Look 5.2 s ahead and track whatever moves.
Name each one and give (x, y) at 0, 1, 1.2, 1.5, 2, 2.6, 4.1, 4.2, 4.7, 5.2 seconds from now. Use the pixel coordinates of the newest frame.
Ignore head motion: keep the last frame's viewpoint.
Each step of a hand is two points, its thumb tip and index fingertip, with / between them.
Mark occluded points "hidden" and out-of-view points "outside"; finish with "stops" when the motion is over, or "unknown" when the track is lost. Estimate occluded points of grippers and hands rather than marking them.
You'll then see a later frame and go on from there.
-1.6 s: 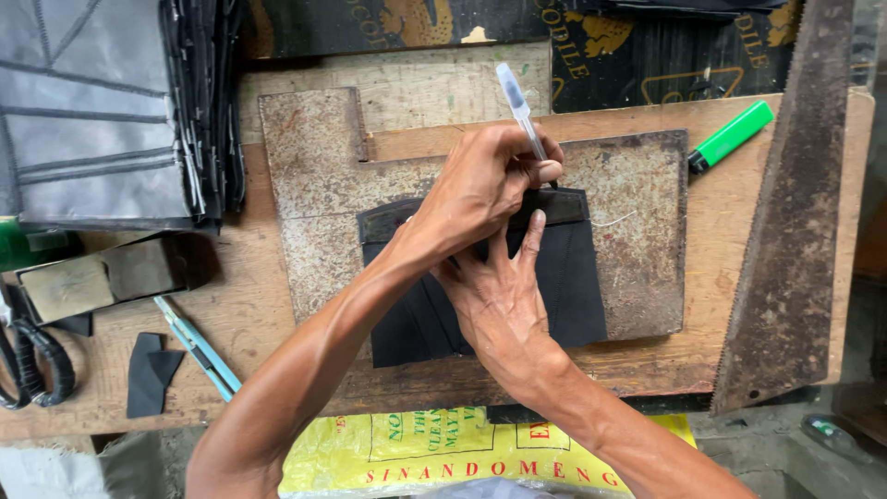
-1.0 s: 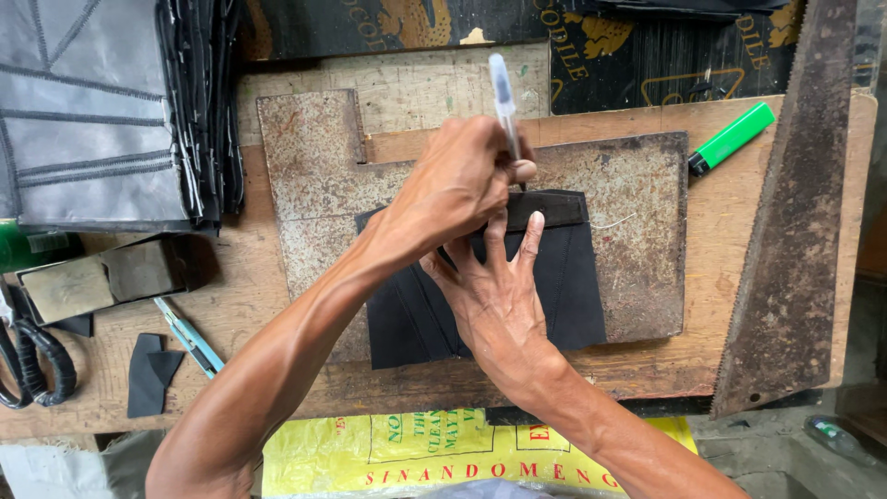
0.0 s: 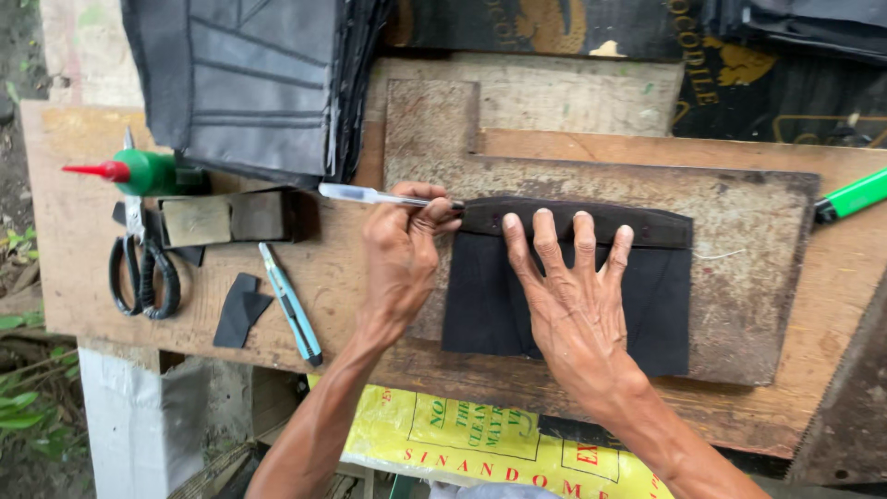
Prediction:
clear ballpoint pen: (391, 200) (439, 214) (448, 210) (441, 175) (470, 189) (633, 192) (400, 207) (407, 211) (427, 215) (513, 241)
dark curved template strip: (571, 223) (578, 224) (576, 223) (573, 220) (578, 218) (568, 222) (591, 321) (593, 319) (598, 322) (600, 323)
left hand: (439, 193)/(447, 191) (461, 219)/(462, 210) (459, 216)/(458, 211) (477, 206)/(481, 203) (480, 210)/(488, 198) (627, 224)/(650, 211) (463, 207)/(467, 204) (463, 212)/(467, 209) (482, 216)/(484, 211) (512, 235)/(521, 229)
right hand: (544, 279)/(510, 219) (547, 282)/(515, 220) (547, 282)/(515, 221) (549, 281)/(516, 225) (548, 282)/(517, 224) (529, 284)/(527, 227) (580, 348)/(552, 314) (579, 344)/(553, 313) (585, 345)/(555, 314) (587, 346)/(561, 311)

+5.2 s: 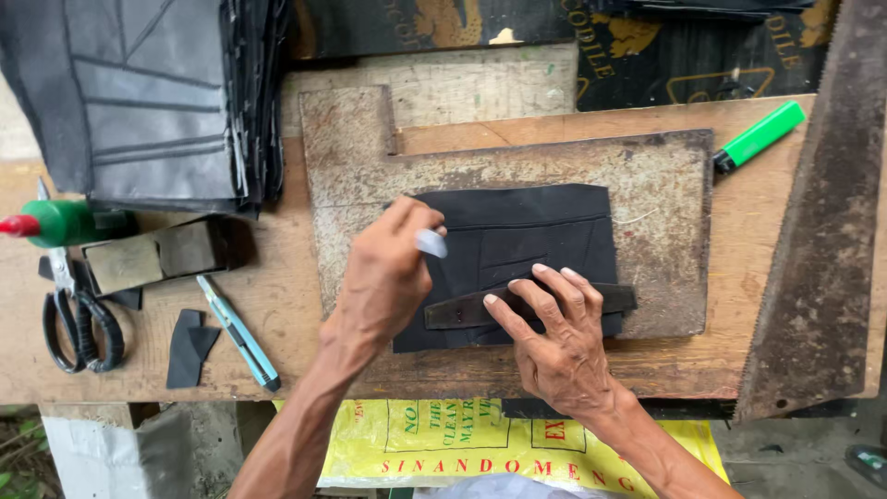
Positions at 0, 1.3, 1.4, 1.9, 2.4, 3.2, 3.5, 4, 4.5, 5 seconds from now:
clear ballpoint pen: (434, 240) (589, 220) (557, 191) (386, 188) outside outside (188, 58) outside outside (331, 149)
dark curved template strip: (529, 305) (538, 302) (530, 305) (530, 304) (532, 299) (533, 292) (544, 310) (551, 289) (557, 263) (580, 203)
black patchwork leather panel: (502, 266) (502, 266) (502, 266) (506, 262) outside outside stops
black patchwork leather panel: (122, 90) (122, 90) (122, 90) (122, 90) (122, 90) (122, 90) (122, 90) (122, 90) outside (461, 241)
left hand: (432, 234)/(439, 227) (561, 226)/(580, 210) (546, 211)/(568, 197) (414, 229)/(385, 215) outside outside (244, 112)/(238, 103) (85, 173)/outside outside (356, 192)/(334, 181)
right hand: (522, 329)/(491, 299) (520, 335)/(498, 307) (523, 331)/(494, 299) (522, 320)/(505, 289) (527, 272)/(528, 260) (529, 285)/(531, 270) (538, 299)/(537, 289) (565, 282)/(563, 267) (568, 258)/(568, 242) (608, 211)/(601, 183)

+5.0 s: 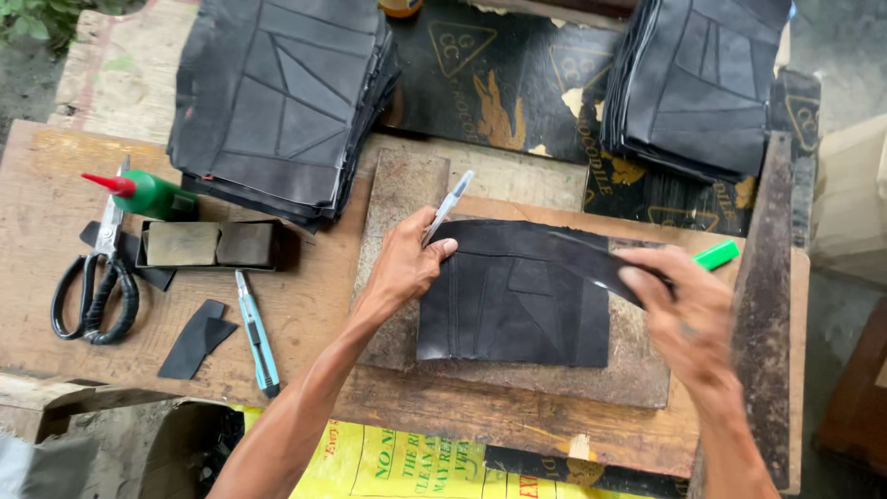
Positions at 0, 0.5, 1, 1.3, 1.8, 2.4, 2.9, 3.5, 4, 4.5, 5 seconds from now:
clear ballpoint pen: (446, 208) (469, 226) (476, 237) (450, 244) (442, 241) (460, 254) (461, 256) (459, 256) (464, 255) (462, 258) (460, 265)
dark curved template strip: (610, 269) (521, 253) (518, 273) (507, 269) (520, 296) (518, 294) (517, 292) (514, 293) (518, 293) (511, 297) (511, 299)
black patchwork leather panel: (513, 294) (515, 301) (505, 316) (510, 331) (512, 339) stops
left hand: (453, 239)/(438, 229) (464, 256)/(458, 238) (457, 265)/(459, 247) (445, 272)/(447, 253) (446, 276)/(448, 273) (460, 273)/(458, 270) (461, 272)/(460, 269) (463, 273)/(462, 268) (463, 272)/(461, 269) (437, 280)/(446, 272) (437, 284)/(446, 280)
right hand: (628, 275)/(624, 259) (513, 251)/(508, 240) (556, 286)/(559, 266) (606, 325)/(612, 302) (612, 317)/(609, 300) (598, 310)/(598, 299) (592, 308)/(593, 292) (594, 312)/(589, 294) (599, 313)/(593, 295) (595, 316)/(583, 297) (592, 317)/(582, 299)

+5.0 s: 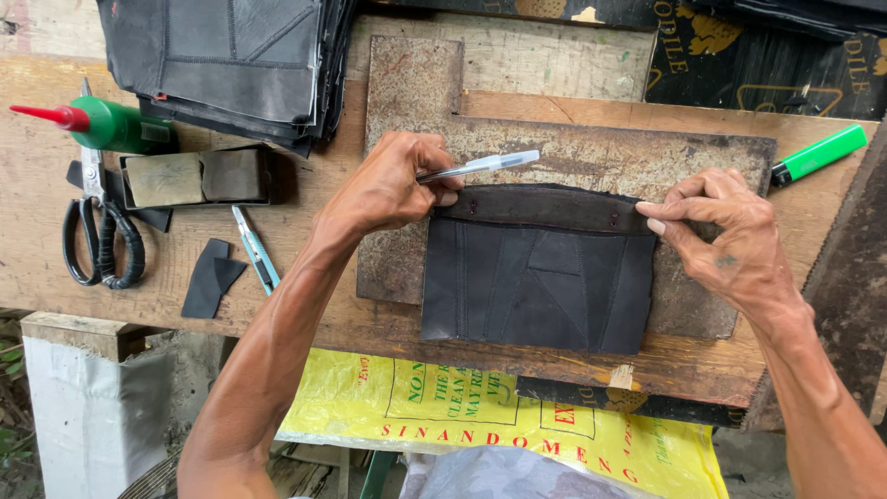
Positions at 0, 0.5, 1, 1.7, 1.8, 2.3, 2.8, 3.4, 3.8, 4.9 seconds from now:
clear ballpoint pen: (475, 166) (477, 175) (476, 172) (485, 174) (482, 175) (482, 179) (480, 178) (485, 184) (493, 174) (726, 195)
left hand: (446, 194)/(457, 189) (447, 197)/(452, 193) (444, 196)/(455, 194) (446, 189)/(473, 186) (446, 189)/(471, 186) (446, 192)/(467, 189) (438, 190)/(451, 190) (441, 202)/(455, 199) (457, 205)/(459, 190) (663, 224)/(687, 215)
right hand: (653, 228)/(642, 206) (653, 229)/(645, 205) (654, 230)/(645, 206) (673, 224)/(660, 211) (669, 224)/(661, 211) (669, 227)/(655, 215) (668, 230)/(646, 220) (617, 273)/(571, 217) (580, 274)/(562, 216) (533, 277)/(529, 228)

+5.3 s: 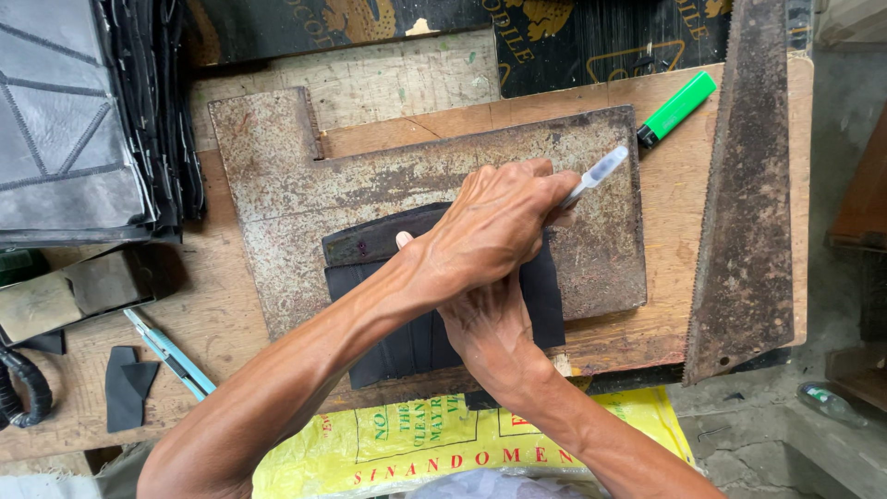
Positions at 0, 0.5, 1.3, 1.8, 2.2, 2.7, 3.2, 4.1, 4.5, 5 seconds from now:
clear ballpoint pen: (589, 179) (579, 165) (568, 174) (540, 175) (495, 177) (410, 175) (594, 169) (510, 179) (442, 180) (351, 214)
left hand: (533, 217)/(553, 205) (539, 197)/(555, 187) (534, 200)/(553, 181) (513, 196)/(530, 194) (478, 204)/(477, 200) (429, 207)/(432, 205) (550, 185)/(546, 204) (465, 198)/(466, 195) (451, 203)/(451, 203) (387, 225)/(387, 218)
right hand: (449, 295)/(423, 248) (444, 293)/(425, 246) (448, 295)/(425, 247) (453, 299)/(415, 257) (457, 297)/(412, 259) (461, 295)/(409, 253) (454, 298)/(409, 257) (456, 297)/(411, 259) (460, 297)/(409, 253) (436, 299)/(401, 248)

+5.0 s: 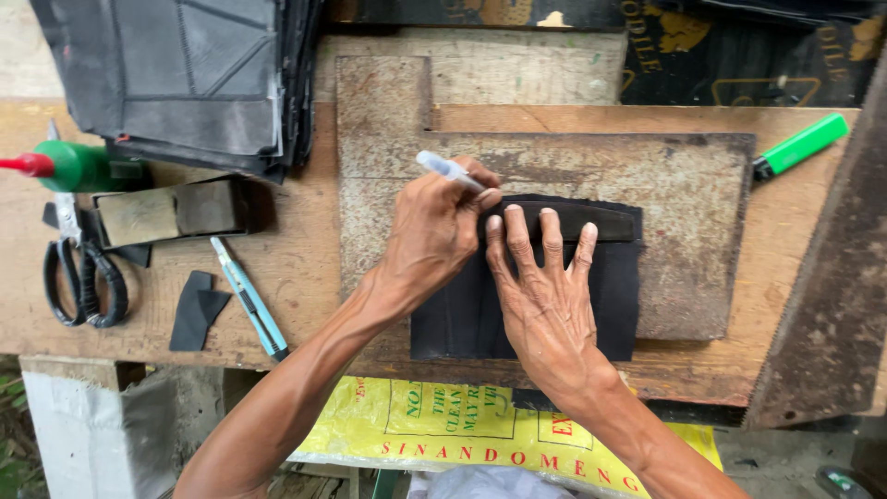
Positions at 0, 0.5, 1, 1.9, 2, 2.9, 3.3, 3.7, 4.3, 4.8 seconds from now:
clear ballpoint pen: (457, 175) (494, 160) (443, 175) (404, 199) (458, 193) (353, 221) (380, 235) (395, 230) (362, 227) (393, 202)
left hand: (490, 193)/(492, 186) (488, 192)/(488, 189) (466, 192)/(472, 191) (410, 212)/(417, 200) (445, 210)/(446, 200) (394, 215)/(400, 202) (403, 230)/(405, 218) (409, 231)/(409, 219) (393, 235)/(399, 224) (429, 217)/(430, 213)
right hand: (512, 278)/(492, 220) (516, 286)/(476, 238) (523, 285)/(468, 230) (517, 283)/(460, 227) (516, 283)/(463, 227) (516, 283)/(463, 226) (513, 281)/(462, 226) (514, 282)/(461, 227) (531, 277)/(464, 225) (529, 277)/(465, 229)

